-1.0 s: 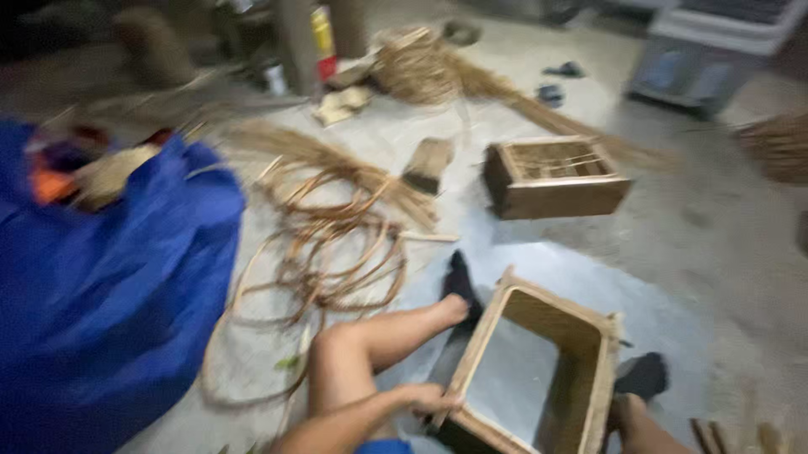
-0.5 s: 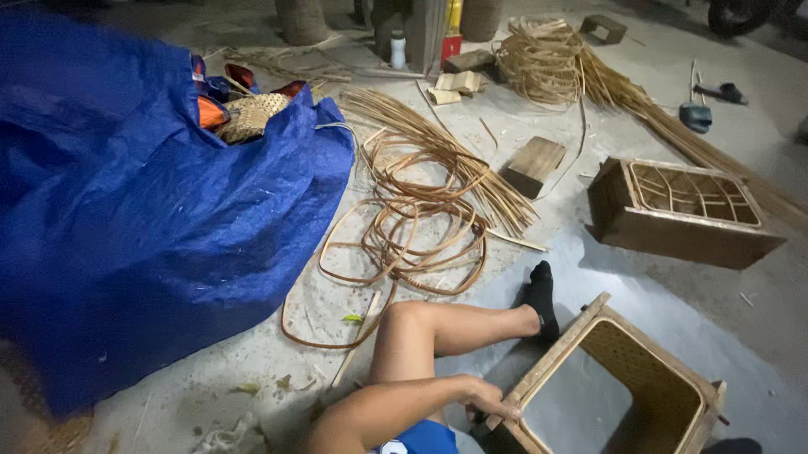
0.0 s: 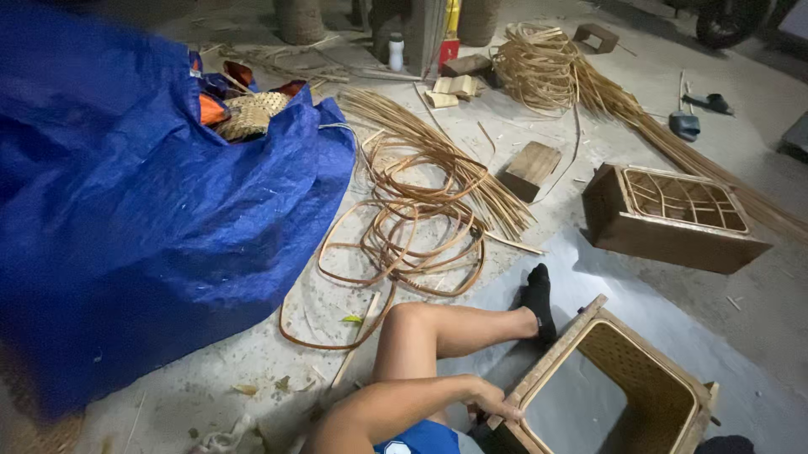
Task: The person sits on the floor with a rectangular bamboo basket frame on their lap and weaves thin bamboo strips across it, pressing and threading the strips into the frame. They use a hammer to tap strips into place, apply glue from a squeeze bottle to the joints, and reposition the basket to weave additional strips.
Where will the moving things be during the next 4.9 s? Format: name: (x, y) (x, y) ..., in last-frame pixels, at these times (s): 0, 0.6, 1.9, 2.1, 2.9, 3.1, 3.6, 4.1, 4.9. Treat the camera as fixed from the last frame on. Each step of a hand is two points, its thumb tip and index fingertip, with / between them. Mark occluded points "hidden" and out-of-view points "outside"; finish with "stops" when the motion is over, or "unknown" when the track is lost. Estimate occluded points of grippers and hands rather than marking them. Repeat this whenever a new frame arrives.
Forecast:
woven bamboo basket in wooden clamp frame: (606, 388) outside (524, 422) (544, 423) (546, 429) (545, 429) (547, 430) (498, 435) (495, 435)
left hand: (536, 422)/(512, 427) (536, 368)/(521, 374) (535, 332)/(524, 339) (546, 332)/(538, 337) (558, 335)/(546, 338) (554, 334)/(542, 337) (560, 334)/(550, 340) (538, 320)/(527, 327) (537, 321)/(527, 329)

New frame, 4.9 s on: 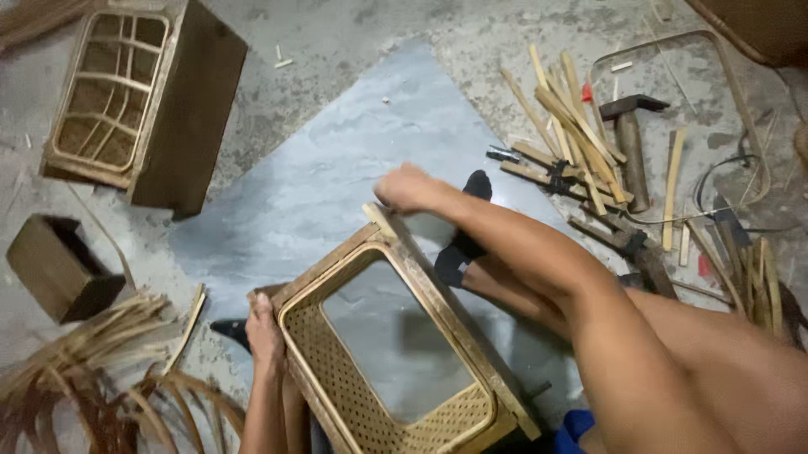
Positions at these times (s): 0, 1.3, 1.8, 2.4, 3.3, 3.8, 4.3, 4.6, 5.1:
woven bamboo basket in wooden clamp frame: (385, 351) (392, 316) (394, 313) (394, 322) (396, 321) (402, 314) (381, 305) (365, 296) (339, 298)
left hand: (260, 295)/(276, 294) (219, 318)/(241, 297) (217, 322)/(230, 302) (211, 317)/(215, 301) (238, 290)/(205, 291) (327, 372)/(336, 360) outside/(353, 428) (384, 440)/(343, 412) (336, 370)/(290, 352)
right hand: (398, 209)/(391, 204) (529, 333)/(515, 325) (528, 334)/(515, 325) (397, 236)/(389, 229) (421, 227)/(414, 232) (472, 259)/(467, 270) (529, 379)/(508, 314) (513, 359)/(493, 302) (423, 291)/(403, 253)

